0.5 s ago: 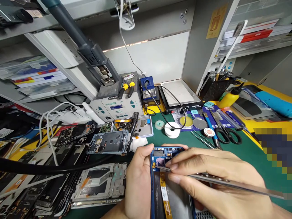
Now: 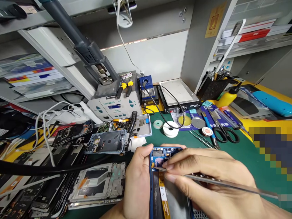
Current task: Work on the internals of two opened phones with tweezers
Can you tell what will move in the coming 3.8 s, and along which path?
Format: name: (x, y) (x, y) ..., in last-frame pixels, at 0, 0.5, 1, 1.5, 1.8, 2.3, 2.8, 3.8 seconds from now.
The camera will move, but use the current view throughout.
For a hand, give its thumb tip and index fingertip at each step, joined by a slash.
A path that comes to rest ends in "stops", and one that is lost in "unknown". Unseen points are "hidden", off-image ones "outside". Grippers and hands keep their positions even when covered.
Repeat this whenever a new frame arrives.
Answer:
opened blue phone with orange flex cable: (170, 193) (170, 193) (168, 195) (168, 195) (168, 196) (167, 195) (168, 194) (161, 210)
perforated metal tweezers: (214, 181) (210, 174) (206, 179) (210, 178) (211, 180) (210, 176) (211, 181) (216, 150)
left hand: (155, 145)/(174, 138) (157, 141)/(173, 135) (155, 143)/(174, 138) (155, 143)/(177, 140) (156, 142)/(179, 137) (156, 142)/(172, 135) (157, 142)/(176, 136) (173, 143)/(225, 187)
right hand: (172, 174)/(166, 183) (171, 171)/(168, 182) (167, 173)/(162, 182) (169, 175)/(165, 182) (168, 172)/(164, 183) (172, 171)/(165, 178) (171, 169)/(167, 178) (177, 151)/(175, 145)

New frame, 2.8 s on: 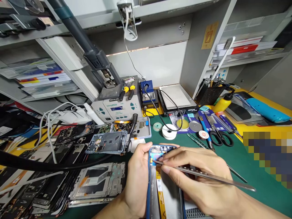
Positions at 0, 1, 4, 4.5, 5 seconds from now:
opened blue phone with orange flex cable: (165, 189) (158, 202) (140, 169) hidden hidden
perforated metal tweezers: (202, 175) (208, 149) (206, 134) (204, 134) (202, 135)
left hand: (156, 142)/(174, 137) (171, 143)/(214, 181) (156, 122)/(162, 118) unknown
right hand: (168, 165)/(164, 172) (174, 150)/(172, 144) (186, 130)/(195, 146) (186, 130)/(193, 145) (183, 130)/(192, 149)

